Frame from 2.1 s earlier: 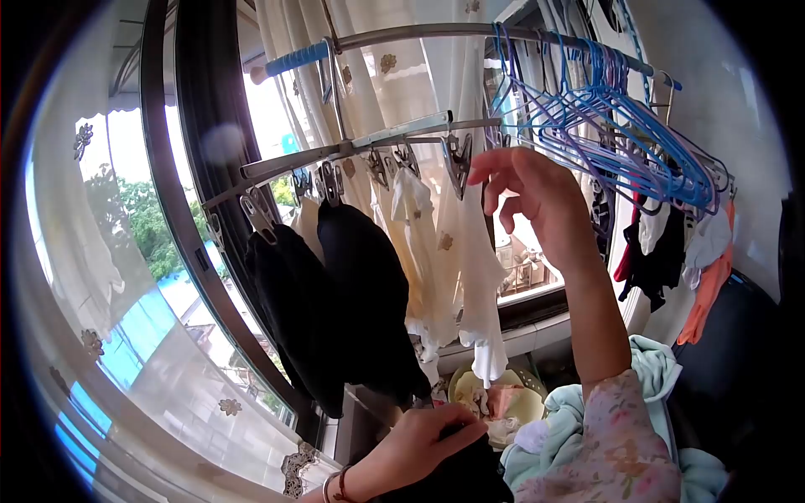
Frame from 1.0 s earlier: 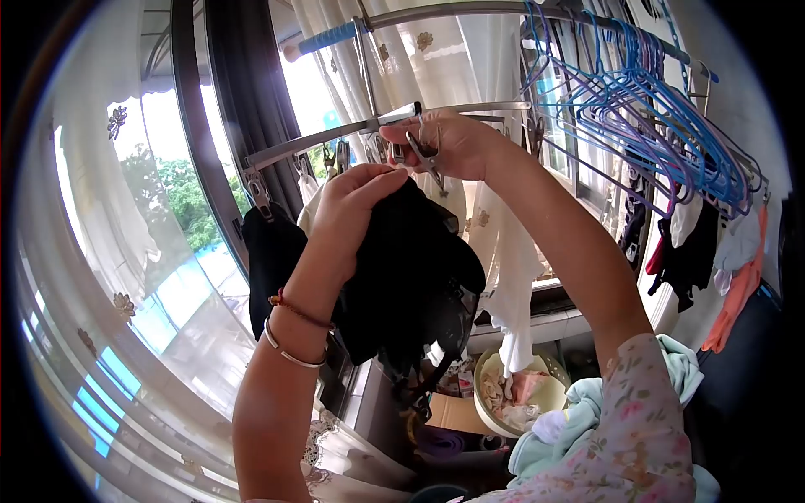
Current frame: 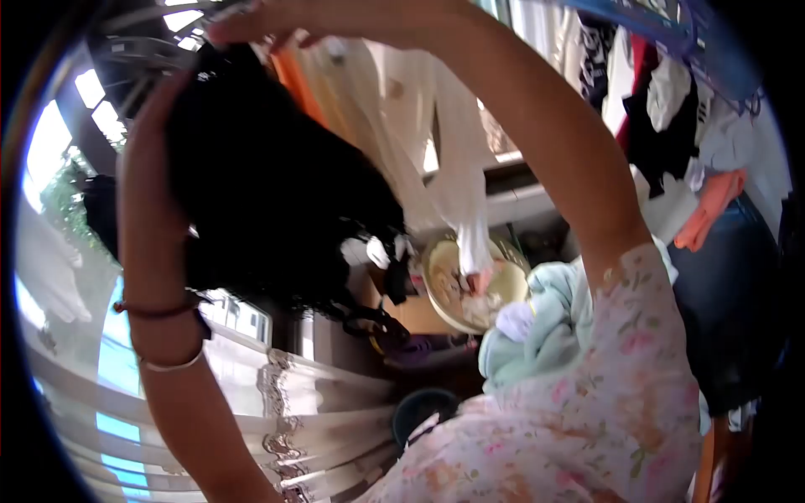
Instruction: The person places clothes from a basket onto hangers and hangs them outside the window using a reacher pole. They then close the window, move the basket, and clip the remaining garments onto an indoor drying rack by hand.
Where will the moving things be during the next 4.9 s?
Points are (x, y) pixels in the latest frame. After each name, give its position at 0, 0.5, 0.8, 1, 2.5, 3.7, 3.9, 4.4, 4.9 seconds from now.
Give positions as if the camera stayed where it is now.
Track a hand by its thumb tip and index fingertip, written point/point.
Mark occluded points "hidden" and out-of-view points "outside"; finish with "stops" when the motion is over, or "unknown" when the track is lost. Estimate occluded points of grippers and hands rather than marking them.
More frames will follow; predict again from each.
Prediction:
black lace bra: (277, 189) (341, 186) stops
cream white underwear: hidden (479, 305) (478, 306) (488, 301) (368, 389) (176, 352) (167, 319) (149, 259) (153, 251)
metal clip drying rack: hidden hidden hidden hidden hidden (149, 54) (149, 54) (166, 33) (189, 23)
left hand: (188, 82)/(221, 68) (371, 357)/(336, 312) (371, 385)/(365, 369) (380, 380)/(376, 365) (356, 351)/(358, 334) (130, 333)/(137, 337) (84, 269)/(102, 260) (89, 208)/(95, 200) (75, 195)/(81, 183)
right hand: (237, 59)/(267, 47) (496, 298)/(499, 296) (478, 320)/(478, 317) (472, 290)/(475, 293) (385, 374)/(374, 358) (124, 294)/(130, 281) (87, 199)/(104, 200) (75, 152)/(84, 163) (80, 190)/(106, 166)

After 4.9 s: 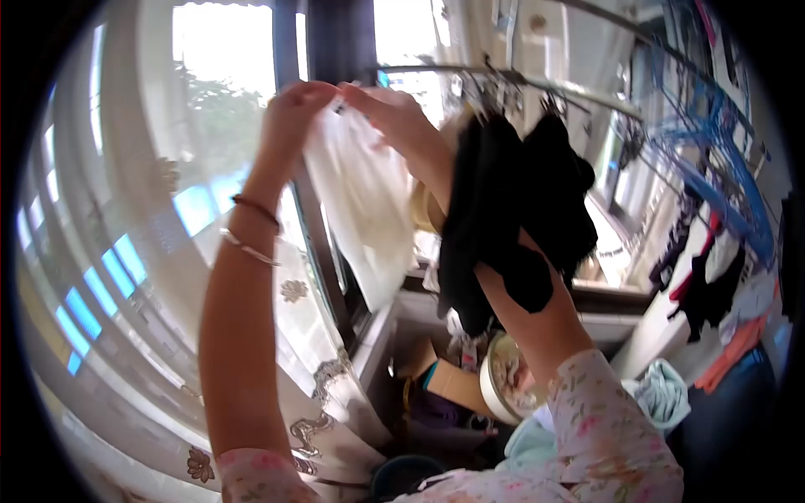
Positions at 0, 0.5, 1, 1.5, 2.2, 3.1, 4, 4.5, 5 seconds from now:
cream white underwear: (365, 201) hidden hidden hidden (383, 220) stops
white underwear: hidden (545, 384) (524, 403) (560, 363) (479, 383) (491, 364) (499, 397) (667, 335) (636, 258)
left hand: (327, 96)/(332, 94) (348, 324)/(328, 299) (435, 406)/(433, 394) (543, 378)/(539, 357) (489, 367)/(495, 363) (499, 377)/(495, 330) (404, 396)/(402, 397) (642, 306)/(629, 260) (636, 192)/(629, 202)
right hand: (344, 98)/(360, 104) (545, 378)/(545, 380) (526, 393)/(527, 396) (585, 335)/(580, 328) (517, 377)/(498, 382) (491, 421)/(470, 412) (577, 359)/(566, 359) (641, 290)/(635, 288) (644, 130)/(613, 135)

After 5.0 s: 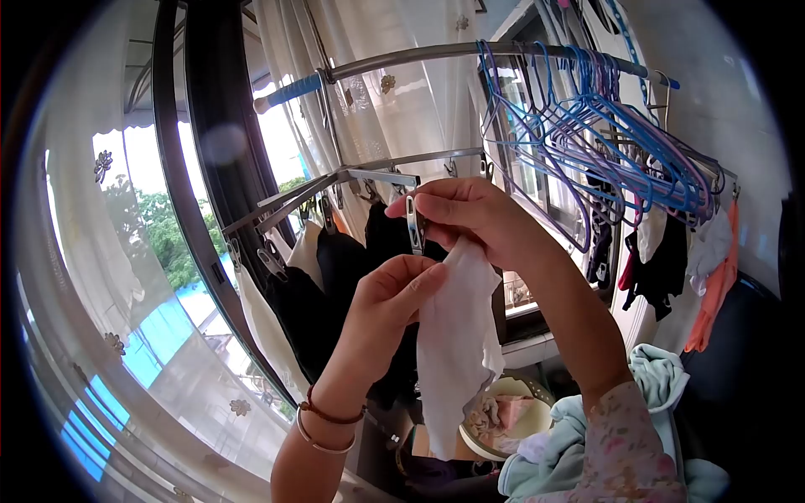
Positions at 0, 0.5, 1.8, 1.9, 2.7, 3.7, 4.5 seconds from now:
white underwear: (455, 333) (439, 356) (281, 333) stops
pink padded bra: (509, 411) (509, 411) hidden hidden (498, 354) (414, 350) (418, 365)
left hand: (437, 264)/(442, 273) (414, 270)/(415, 271) (216, 315)/(212, 294) (176, 334)/(164, 307) (381, 359)/(364, 307) (377, 346)/(372, 316) (402, 315)/(403, 309)
right hand: (419, 197)/(403, 213) (392, 204)/(410, 210) (512, 407)/(516, 402) (509, 406)/(514, 399) (526, 327)/(532, 300) (383, 218)/(376, 232) (392, 219)/(387, 232)

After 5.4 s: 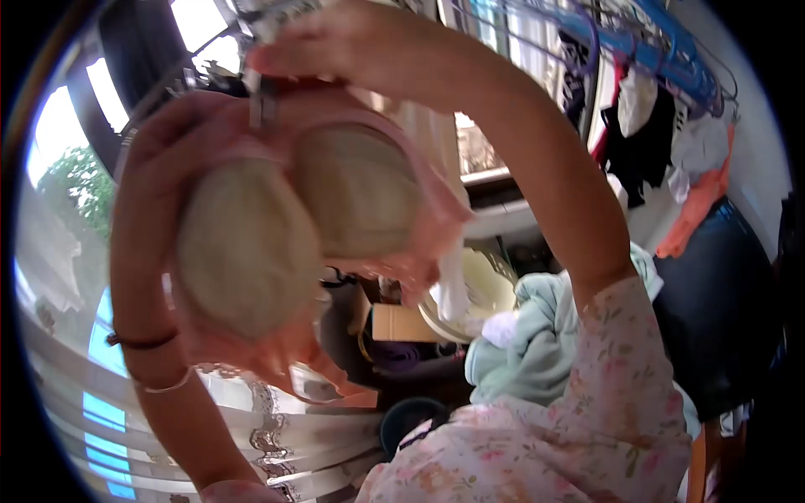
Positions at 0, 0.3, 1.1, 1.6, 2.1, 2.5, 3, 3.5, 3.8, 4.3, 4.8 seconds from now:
pink padded bra: (296, 220) (155, 334) stops
pale lilac underwear: hidden hidden (466, 306) (414, 258) (245, 278) (284, 246) (269, 308) (281, 272) (256, 231) (268, 189) (265, 178)
metal clip drying rack: hidden hidden hidden (214, 39) (214, 39) (214, 39) (214, 39) (214, 39) (215, 38) (231, 28) (233, 25)
left hand: (229, 113)/(244, 111) (103, 220)/(108, 202) (239, 185)/(224, 165) (265, 175)/(260, 154) (192, 200)/(195, 197) (173, 190)/(174, 195) (197, 198)/(197, 241) (219, 174)/(214, 197) (211, 151)/(214, 158) (225, 110)/(236, 114) (209, 105)/(225, 107)
right hand: (252, 74)/(281, 92) (485, 283)/(491, 288) (470, 301)/(466, 294) (397, 159)/(377, 143) (260, 162)/(255, 163) (389, 220)/(348, 184) (227, 174)/(241, 122) (176, 146)/(185, 133) (201, 84)/(227, 89) (203, 85)/(210, 84) (213, 80)/(222, 89)

